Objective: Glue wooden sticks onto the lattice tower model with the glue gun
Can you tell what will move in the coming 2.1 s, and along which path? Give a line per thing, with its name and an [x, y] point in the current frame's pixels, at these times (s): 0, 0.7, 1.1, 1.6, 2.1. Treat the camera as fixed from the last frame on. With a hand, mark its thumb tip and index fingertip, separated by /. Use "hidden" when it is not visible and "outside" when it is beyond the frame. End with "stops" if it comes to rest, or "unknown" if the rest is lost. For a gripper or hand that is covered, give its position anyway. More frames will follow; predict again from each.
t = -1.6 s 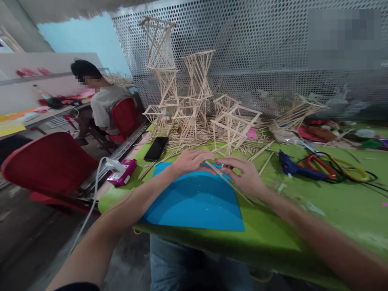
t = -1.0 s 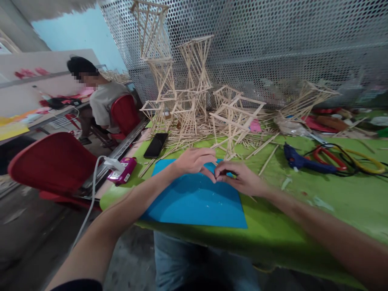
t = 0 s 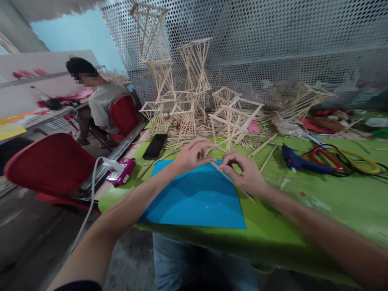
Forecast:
left hand: [213, 162]/[213, 150] [217, 162]/[226, 153] [217, 168]/[228, 155] [218, 165]/[227, 156] [213, 153]/[214, 151]
right hand: [221, 166]/[223, 166] [226, 154]/[226, 154] [227, 154]/[225, 157] [225, 157]/[226, 159] [230, 157]/[233, 161]

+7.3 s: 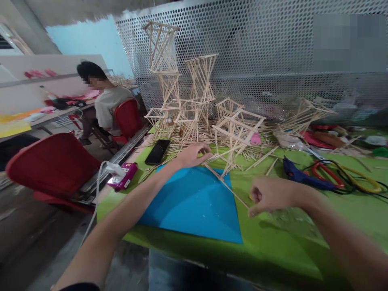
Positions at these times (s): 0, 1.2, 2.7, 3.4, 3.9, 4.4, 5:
small twisted wooden lattice tower: [233, 143] [233, 143] [230, 145] [224, 148] stops
long thin wooden stick: [229, 188] [230, 183] [228, 155] [221, 155] stops
left hand: [214, 156]/[210, 154] [206, 166]/[207, 164] [209, 174]/[210, 172] [203, 174]/[204, 173] stops

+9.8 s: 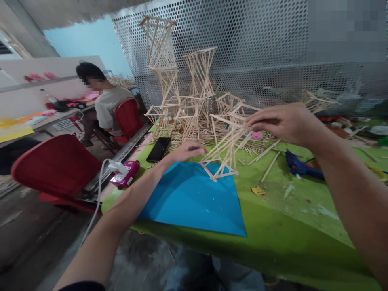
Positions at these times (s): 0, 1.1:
small twisted wooden lattice tower: [228, 145] [211, 121]
left hand: [203, 152]/[205, 153] [220, 159]/[219, 156]
right hand: [250, 127]/[246, 127] [226, 148]/[227, 152]

